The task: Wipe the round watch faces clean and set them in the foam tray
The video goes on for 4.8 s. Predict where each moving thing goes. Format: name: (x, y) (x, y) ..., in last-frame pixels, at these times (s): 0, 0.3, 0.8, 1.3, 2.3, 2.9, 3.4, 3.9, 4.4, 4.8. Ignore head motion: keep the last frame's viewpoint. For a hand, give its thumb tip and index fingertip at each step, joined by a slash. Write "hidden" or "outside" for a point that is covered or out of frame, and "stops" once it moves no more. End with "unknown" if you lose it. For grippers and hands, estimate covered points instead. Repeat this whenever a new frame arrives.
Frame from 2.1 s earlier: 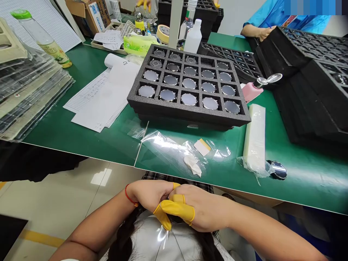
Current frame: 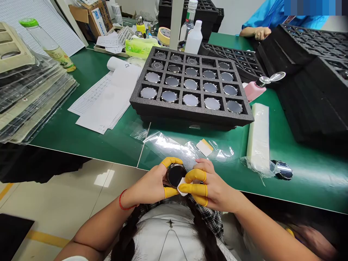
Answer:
round black watch face: (176, 175) (176, 174) (174, 170) (168, 159) (172, 178) (170, 163) (167, 160) (164, 157) (176, 171) (176, 172)
small white wiping cloth: (182, 187) (195, 164) (185, 172) (204, 146) stops
round clear protective film: hidden hidden hidden hidden hidden hidden (178, 180) (177, 177) (180, 172) (180, 173)
clear plastic backing strip: hidden (184, 196) (181, 185) (179, 174) hidden (177, 185) hidden hidden hidden hidden
left hand: (185, 193)/(183, 168) (184, 190)/(182, 164) (183, 186)/(179, 161) (178, 169)/(165, 146) (179, 184)/(169, 162) (178, 177)/(177, 161) (177, 173)/(174, 156) (172, 168)/(167, 149) (181, 180)/(179, 158) (182, 182)/(179, 159)
right hand: (191, 188)/(180, 190) (203, 168)/(191, 168) (192, 177)/(181, 174) (188, 177)/(187, 155) (185, 166)/(183, 151) (186, 176)/(179, 167) (188, 175)/(185, 176) (191, 175)/(185, 179) (185, 164)/(187, 171) (184, 165)/(185, 171)

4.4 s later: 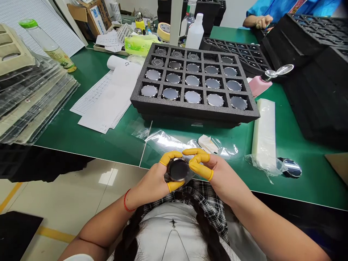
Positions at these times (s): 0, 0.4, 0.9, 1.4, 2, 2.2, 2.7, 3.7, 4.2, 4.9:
right hand: (188, 163)/(190, 170) (187, 163)/(188, 170) (186, 164)/(188, 170) (186, 165)/(187, 169) (185, 165)/(187, 169) (185, 165)/(187, 169) (187, 165)/(190, 172) (186, 166)/(187, 170) (185, 166)/(189, 172) (180, 172)/(181, 160)

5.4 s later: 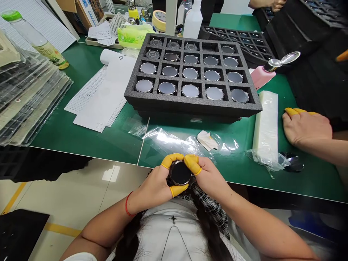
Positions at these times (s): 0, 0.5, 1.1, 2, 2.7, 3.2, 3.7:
round black watch face: (181, 173) (180, 169) (182, 172) (176, 166) (161, 164) (174, 135) (212, 47)
clear plastic backing strip: hidden hidden (185, 198) hidden hidden (153, 159) (123, 139)
left hand: (186, 184)/(183, 159) (184, 178)/(178, 155) (187, 177)/(182, 157) (180, 177)/(175, 155) (164, 175)/(161, 153) (145, 146)/(146, 138) (96, 126)/(86, 117)
right hand: (181, 159)/(187, 176) (180, 169)/(176, 165) (182, 165)/(182, 167) (172, 176)/(170, 169) (154, 172)/(152, 167) (172, 125)/(172, 127) (216, 38)/(218, 37)

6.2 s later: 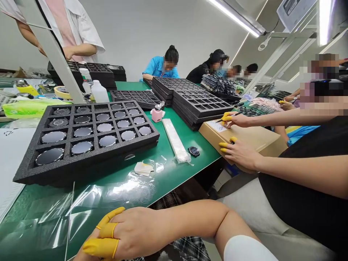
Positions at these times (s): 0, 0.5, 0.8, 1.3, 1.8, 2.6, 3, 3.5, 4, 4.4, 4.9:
round black watch face: hidden hidden hidden (120, 215) (128, 212) (128, 212) (130, 210) (129, 211) (126, 212) (114, 213) (112, 211)
small white wiping cloth: (144, 169) (144, 169) (144, 169) (142, 169) (113, 199) (115, 221) (132, 198) (125, 199) (121, 230) (129, 172) (129, 172)
right hand: (107, 251)/(108, 250) (112, 253)/(123, 260) (105, 260)/outside (140, 183)/(129, 179) (112, 203)/(105, 205) (119, 219)/(103, 229) (132, 199)/(121, 205) (125, 203)/(109, 204) (126, 223)/(105, 226) (170, 164)/(169, 163) (187, 161)/(186, 160)

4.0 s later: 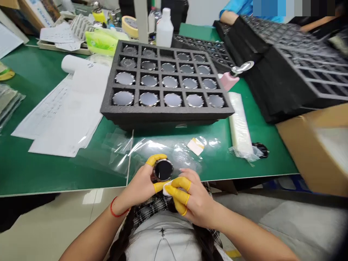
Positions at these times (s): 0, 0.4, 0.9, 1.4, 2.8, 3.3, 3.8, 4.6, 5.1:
round black watch face: (164, 170) (160, 168) (161, 167) (161, 167) (174, 221) (175, 206) (158, 194) (165, 168) (165, 167)
small white wiping cloth: (167, 188) (179, 140) stops
clear plastic backing strip: hidden hidden hidden hidden outside (208, 234) (189, 185) hidden hidden
left hand: (170, 180)/(165, 158) (171, 175)/(161, 156) (174, 176)/(162, 155) (174, 175)/(160, 153) (192, 244)/(177, 190) (192, 241)/(179, 180) (171, 194)/(153, 187) (182, 181)/(170, 158) (181, 178)/(168, 157)
right hand: (178, 190)/(163, 184) (235, 153)/(230, 151) (253, 158)/(249, 155) (247, 152)/(244, 158) unknown

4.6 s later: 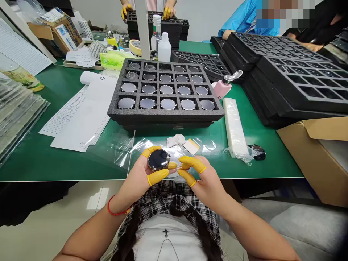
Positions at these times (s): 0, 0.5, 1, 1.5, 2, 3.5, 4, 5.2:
round black watch face: (159, 159) (159, 160) (168, 174) (168, 177) (165, 176) (168, 177) stops
round clear protective film: (173, 173) (174, 174) (176, 177) (169, 178) (166, 178) (169, 178) (168, 177) hidden
left hand: (172, 170)/(164, 152) (172, 169)/(163, 152) (177, 186)/(172, 163) (175, 187)/(174, 165) (174, 190)/(172, 165) (174, 187)/(172, 164) (173, 187)/(172, 165) (174, 191)/(174, 166)
right hand: (183, 169)/(178, 163) (185, 171)/(180, 175) (181, 168)/(187, 177) (173, 168)/(173, 171) (171, 170)/(171, 173) (171, 170)/(174, 175) (171, 168)/(172, 174) (163, 184)/(164, 178)

